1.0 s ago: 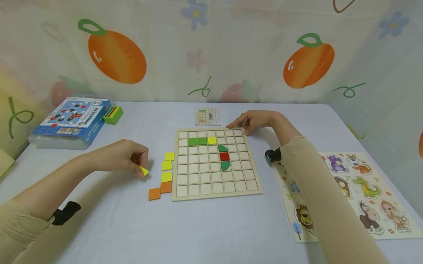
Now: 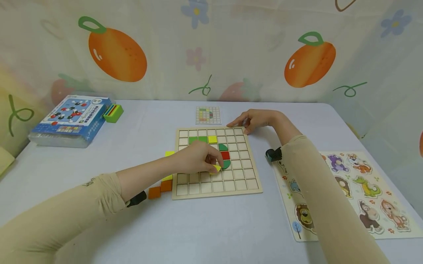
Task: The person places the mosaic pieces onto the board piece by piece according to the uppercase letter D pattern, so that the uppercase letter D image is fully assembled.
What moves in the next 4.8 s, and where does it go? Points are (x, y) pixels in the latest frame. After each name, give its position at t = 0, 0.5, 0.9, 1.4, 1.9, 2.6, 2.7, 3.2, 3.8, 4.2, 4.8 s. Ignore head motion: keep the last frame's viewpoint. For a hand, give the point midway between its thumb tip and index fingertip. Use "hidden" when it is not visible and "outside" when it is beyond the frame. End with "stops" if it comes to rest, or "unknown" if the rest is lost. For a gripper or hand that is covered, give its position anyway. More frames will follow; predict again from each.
orange square tile: (155, 193) (155, 193) (155, 193) (155, 193) (155, 193) (155, 193) (155, 193) (154, 192) (154, 193) (157, 192) (163, 188)
left hand: (215, 171) (218, 174) (215, 175) (211, 174) (211, 169) (162, 176) (159, 182) (151, 194) (152, 192) (154, 192) (161, 191)

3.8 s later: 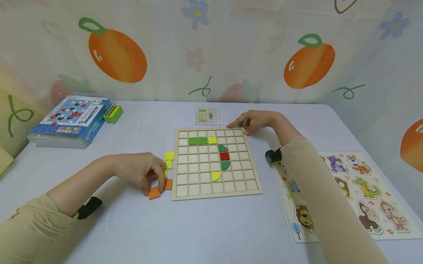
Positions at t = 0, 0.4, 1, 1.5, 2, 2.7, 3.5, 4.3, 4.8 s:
orange square tile: (154, 194) (157, 193) (163, 189) (192, 165) (205, 171) (207, 176) stops
left hand: (151, 193) (154, 193) (161, 192) (192, 166) (203, 172) (204, 176) (191, 174) (166, 184) (165, 183)

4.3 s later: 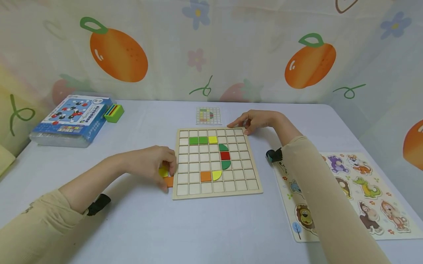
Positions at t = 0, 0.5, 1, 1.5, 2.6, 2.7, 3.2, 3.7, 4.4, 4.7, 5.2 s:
orange square tile: (169, 181) (169, 181) (169, 179) (185, 172) (195, 177) stops
left hand: (166, 183) (166, 183) (166, 179) (182, 175) (190, 178) (189, 178) (188, 171) (164, 151) (169, 153) (168, 154) (172, 145)

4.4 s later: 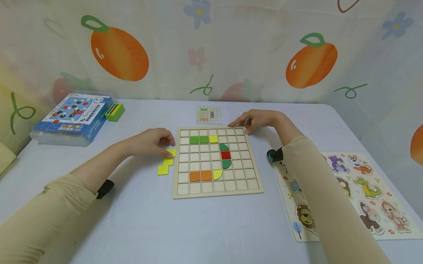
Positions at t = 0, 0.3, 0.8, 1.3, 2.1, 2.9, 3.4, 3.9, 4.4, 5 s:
yellow square tile: (171, 153) (171, 152) (174, 147) (193, 157) (195, 166) stops
left hand: (170, 152) (168, 153) (172, 144) (191, 154) (195, 163) (193, 165) (187, 158) (166, 159) (165, 161) (162, 159)

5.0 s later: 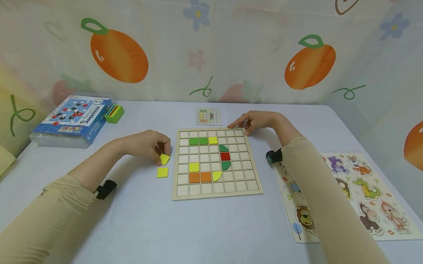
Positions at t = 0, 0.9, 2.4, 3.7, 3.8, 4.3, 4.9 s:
yellow square tile: (165, 158) (184, 153) (195, 158) stops
left hand: (161, 161) (183, 152) (192, 156) (171, 166) (168, 167) (161, 172) (161, 173)

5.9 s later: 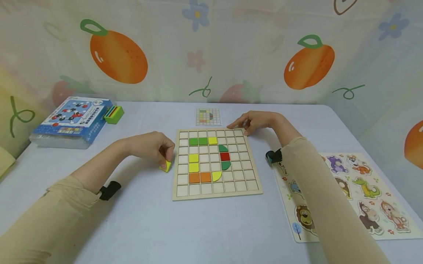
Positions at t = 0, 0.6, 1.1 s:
yellow square tile: (168, 166) (190, 145) (194, 150)
left hand: (164, 164) (188, 143) (192, 147)

